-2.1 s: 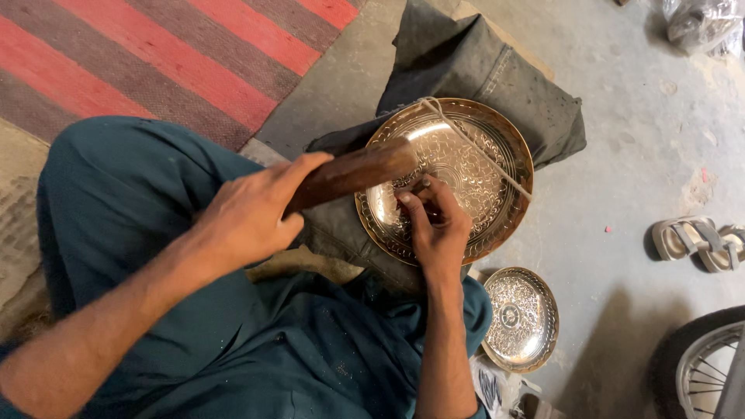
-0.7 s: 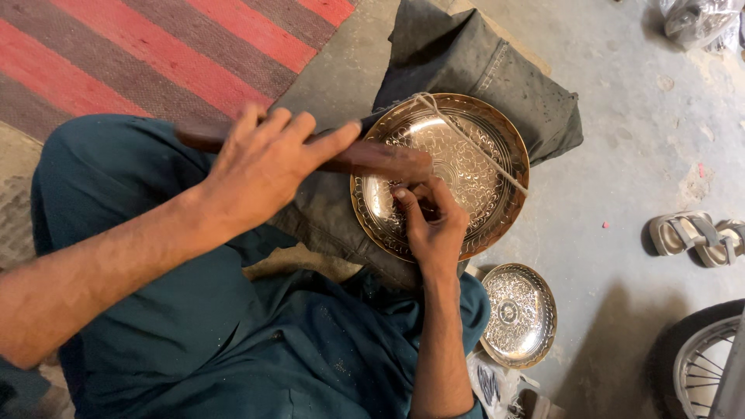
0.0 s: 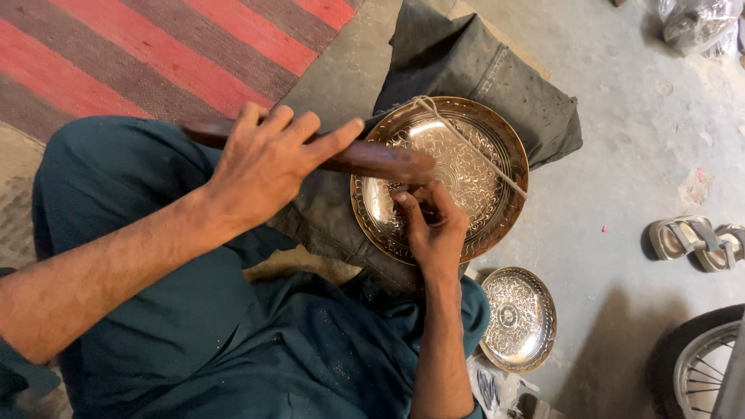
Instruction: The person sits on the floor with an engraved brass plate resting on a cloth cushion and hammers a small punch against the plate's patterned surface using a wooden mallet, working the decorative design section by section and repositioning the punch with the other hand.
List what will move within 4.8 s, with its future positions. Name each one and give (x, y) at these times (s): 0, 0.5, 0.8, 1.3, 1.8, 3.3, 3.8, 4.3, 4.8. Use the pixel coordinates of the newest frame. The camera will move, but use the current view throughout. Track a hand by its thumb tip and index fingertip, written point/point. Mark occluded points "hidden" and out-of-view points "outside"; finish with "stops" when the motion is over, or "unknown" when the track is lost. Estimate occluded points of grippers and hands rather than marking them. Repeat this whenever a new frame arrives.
dark wooden mallet stick: (310, 150) (340, 144) (312, 146) (333, 138) (337, 145) (257, 288) (254, 283) (298, 233) (351, 178)
small metal punch: (413, 190) (413, 188) (414, 192) (414, 188) (416, 186) (452, 230) (455, 226) (450, 225) (447, 228)
left hand: (303, 153)/(354, 117) (309, 158)/(357, 116) (303, 151)/(357, 119) (307, 151)/(357, 113) (309, 172)/(352, 115) (262, 314)/(268, 252) (261, 312)/(260, 253) (289, 260)/(302, 208) (333, 182)/(395, 150)
right hand: (401, 194)/(409, 181) (401, 195)/(407, 191) (401, 196)/(405, 190) (403, 195)/(404, 189) (403, 192)/(412, 173) (452, 239)/(460, 223) (442, 228)/(452, 215) stops

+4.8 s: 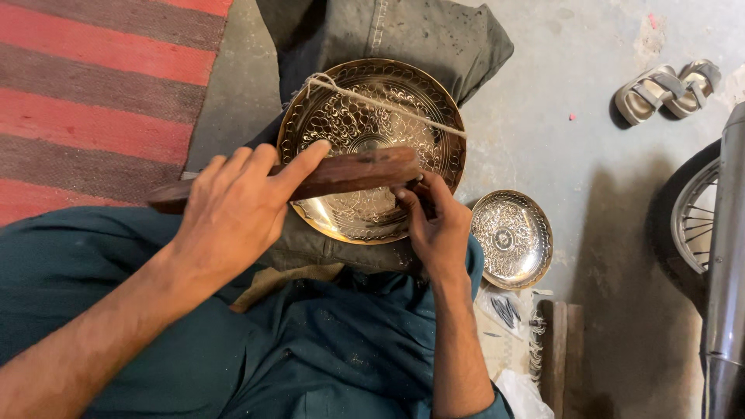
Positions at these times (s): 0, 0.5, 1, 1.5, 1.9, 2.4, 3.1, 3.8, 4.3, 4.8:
dark wooden mallet stick: (291, 180) (316, 175) (292, 173) (318, 165) (319, 158) (288, 169) (308, 167) (339, 132) (311, 167) (295, 149)
left hand: (277, 191)/(322, 136) (297, 189)/(337, 131) (284, 174)/(332, 134) (296, 189)/(323, 122) (297, 184)/(325, 114) (280, 172)/(332, 130) (292, 200)/(320, 128) (326, 139)/(383, 100) (294, 186)/(347, 132) (291, 152)/(344, 114)
right hand: (404, 192)/(410, 171) (403, 190)/(409, 176) (405, 191)/(410, 174) (406, 187)/(411, 166) (403, 187)/(409, 167) (401, 190)/(406, 169) (409, 191)/(416, 176) (406, 193)/(417, 180) (406, 196)/(412, 190) (402, 197)/(412, 186)

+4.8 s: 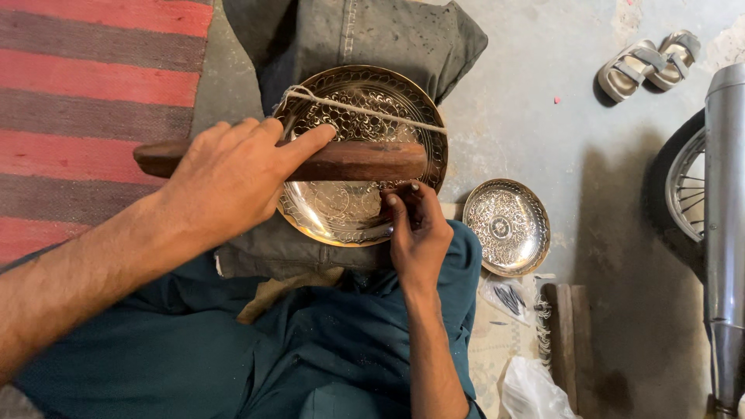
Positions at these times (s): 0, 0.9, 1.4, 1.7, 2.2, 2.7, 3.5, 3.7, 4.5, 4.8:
dark wooden mallet stick: (283, 161) (293, 145) (285, 163) (319, 154) (293, 159) (291, 157) (290, 156) (293, 157) (275, 158) (252, 293)
small metal punch: (409, 191) (414, 187) (402, 187) (404, 188) (399, 190) (403, 186) (403, 185) (402, 184) (410, 186) (510, 200)
left hand: (279, 164)/(327, 122) (278, 148)/(329, 107) (272, 175)/(308, 126) (287, 182)/(322, 117) (287, 159)/(330, 126) (280, 153)/(322, 120) (277, 153)/(322, 118) (280, 156)/(325, 117) (259, 179)/(297, 121) (260, 324)/(252, 268)
right hand: (394, 196)/(403, 184) (400, 191)/(405, 179) (389, 193)/(397, 178) (388, 193)/(399, 178) (388, 192)/(397, 178) (389, 191)/(397, 177) (389, 191)/(397, 175) (390, 192)/(399, 172) (409, 191)/(413, 176) (510, 195)/(514, 190)

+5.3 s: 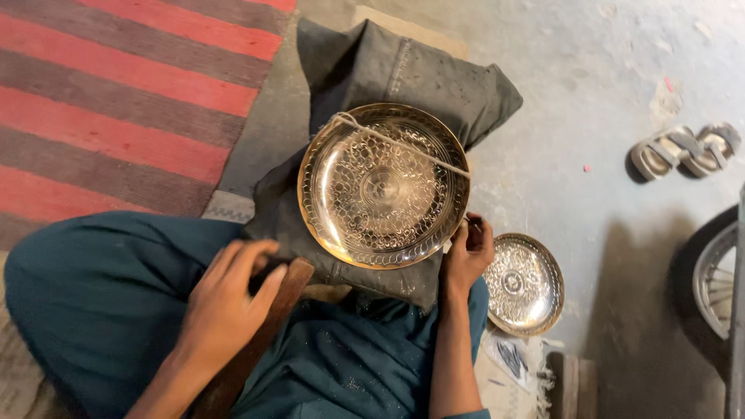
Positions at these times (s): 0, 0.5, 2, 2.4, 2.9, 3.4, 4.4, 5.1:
dark wooden mallet stick: (247, 347) (247, 347) (300, 222) (323, 196) (305, 180) (309, 181) (331, 180) (315, 174)
small metal punch: (470, 223) (466, 223) (428, 220) (420, 216) stops
left hand: (278, 276)/(266, 251) (312, 224)/(301, 217) (288, 254)/(314, 192) (302, 222)/(337, 168) (293, 195)/(340, 150) (302, 183)/(353, 155) (310, 199)/(359, 148) (301, 180)/(353, 149)
right hand: (465, 223)/(468, 214) (456, 219)/(460, 212) (417, 224)/(424, 212) (410, 223)/(420, 205) stops

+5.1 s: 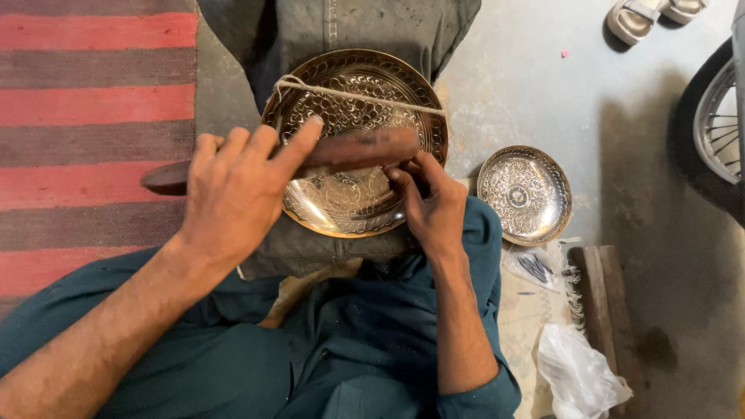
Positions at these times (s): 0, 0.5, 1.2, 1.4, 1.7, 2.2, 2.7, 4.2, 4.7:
dark wooden mallet stick: (283, 162) (297, 161) (283, 156) (281, 153) (293, 147) (278, 140) (320, 121) (297, 213) (305, 176)
small metal punch: (403, 165) (405, 163) (405, 165) (403, 164) (414, 164) (419, 170) (419, 171) (399, 154) (398, 153)
left hand: (274, 169)/(315, 119) (279, 175)/(315, 116) (277, 159)/(321, 114) (274, 154)/(321, 114) (279, 177)/(306, 108) (275, 148)/(325, 99) (299, 138)/(353, 78) (293, 248)/(285, 187) (297, 210)/(293, 140)
right hand: (397, 171)/(399, 151) (399, 171)/(402, 150) (398, 171)/(398, 157) (399, 173)/(400, 156) (404, 170)/(410, 151) (406, 173)/(414, 159) (406, 175)/(414, 161) (395, 165)/(395, 148) (393, 164)/(395, 142)

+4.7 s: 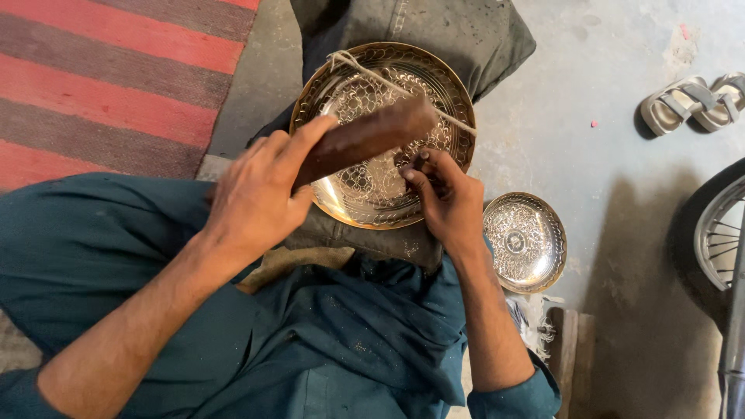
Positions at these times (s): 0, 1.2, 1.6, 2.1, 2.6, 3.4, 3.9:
dark wooden mallet stick: (326, 155) (308, 165) (307, 165) (324, 155) (307, 161) (319, 148) (318, 116)
left hand: (307, 186)/(326, 116) (291, 172)/(336, 127) (293, 172)/(334, 124) (307, 183)/(327, 120) (294, 166)/(336, 123) (301, 170)/(341, 108) (318, 118)/(375, 89)

